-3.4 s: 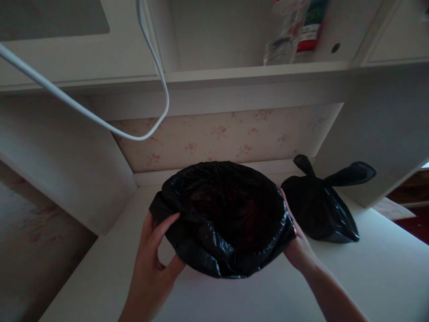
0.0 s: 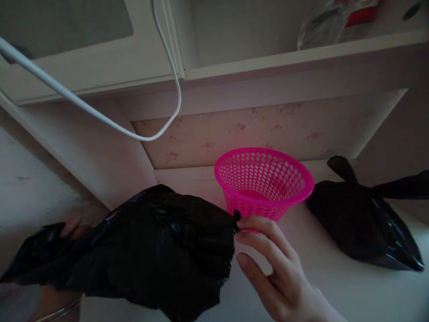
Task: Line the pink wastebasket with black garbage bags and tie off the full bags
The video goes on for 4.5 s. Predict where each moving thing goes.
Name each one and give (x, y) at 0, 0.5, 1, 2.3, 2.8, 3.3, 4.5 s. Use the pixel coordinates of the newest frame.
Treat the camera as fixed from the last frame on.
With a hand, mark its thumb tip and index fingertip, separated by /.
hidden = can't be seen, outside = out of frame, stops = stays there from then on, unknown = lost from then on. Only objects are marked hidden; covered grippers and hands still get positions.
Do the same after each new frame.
empty black garbage bag: hidden (165, 265) (178, 263) (167, 247) (161, 233) (154, 233) (154, 233)
right hand: (243, 251)/(233, 237) (214, 273)/(206, 255) (215, 262)/(208, 263) (221, 237)/(216, 224) (224, 298)/(221, 304) unknown

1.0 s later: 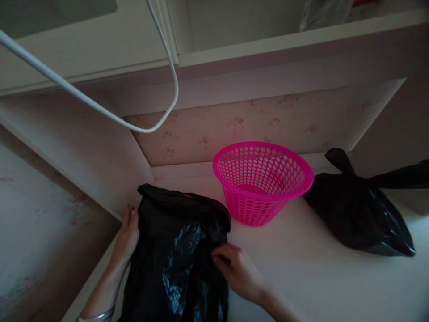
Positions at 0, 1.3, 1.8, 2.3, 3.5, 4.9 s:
empty black garbage bag: (178, 259) (166, 245) (160, 230) (152, 231) stops
black garbage bag with trash: (361, 213) (361, 213) (361, 213) (361, 213) (361, 213) (348, 128)
left hand: (137, 211)/(132, 203) (203, 294)/(212, 276) (200, 248)/(203, 230) (210, 237)/(211, 233) (202, 238)/(200, 230) (212, 244)/(215, 239)
right hand: (216, 257)/(208, 259) (221, 232)/(216, 220) (225, 292)/(222, 297) unknown

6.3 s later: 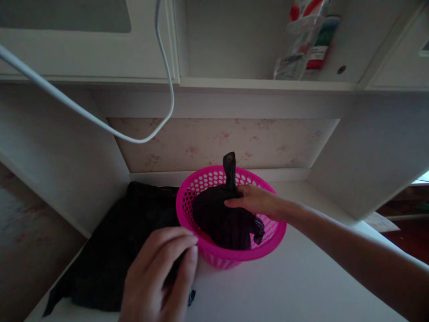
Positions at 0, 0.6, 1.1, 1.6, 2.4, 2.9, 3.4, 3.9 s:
black garbage bag with trash: (223, 216) (228, 229) (230, 234) (230, 231) (231, 231) (237, 224) (243, 225) (235, 212)
left hand: (190, 245)/(197, 236) (199, 207)/(204, 212) (223, 219)/(223, 223) (201, 211)/(198, 204) (184, 193)/(196, 197) (176, 242)/(176, 237) (210, 317)/(207, 225) unknown
right hand: (226, 204)/(223, 205) (244, 228)/(236, 223) (238, 214)/(235, 219) (243, 205)/(234, 193) (271, 209)/(257, 176) (291, 165)/(288, 162) (287, 165)/(287, 157) (313, 150)/(316, 150)

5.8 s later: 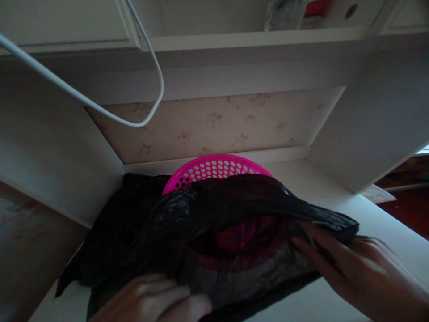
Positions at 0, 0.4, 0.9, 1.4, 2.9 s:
black garbage bag with trash: (225, 241) (228, 229) (231, 235) (222, 211) (221, 206)
right hand: (303, 244)/(288, 226) (284, 226)/(290, 245) (299, 205)/(296, 197) (286, 163)/(303, 130) (268, 169)/(287, 126)

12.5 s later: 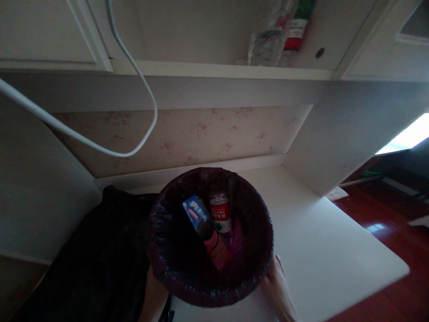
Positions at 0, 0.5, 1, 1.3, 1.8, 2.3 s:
black garbage bag with trash: (210, 236) (207, 242) (202, 239) (207, 229) (214, 232) (209, 227)
right hand: (256, 259)/(258, 241) (251, 247)/(243, 231) (246, 257)/(246, 230) (253, 239)/(250, 232) (279, 211)/(278, 206) (252, 180)/(247, 178)

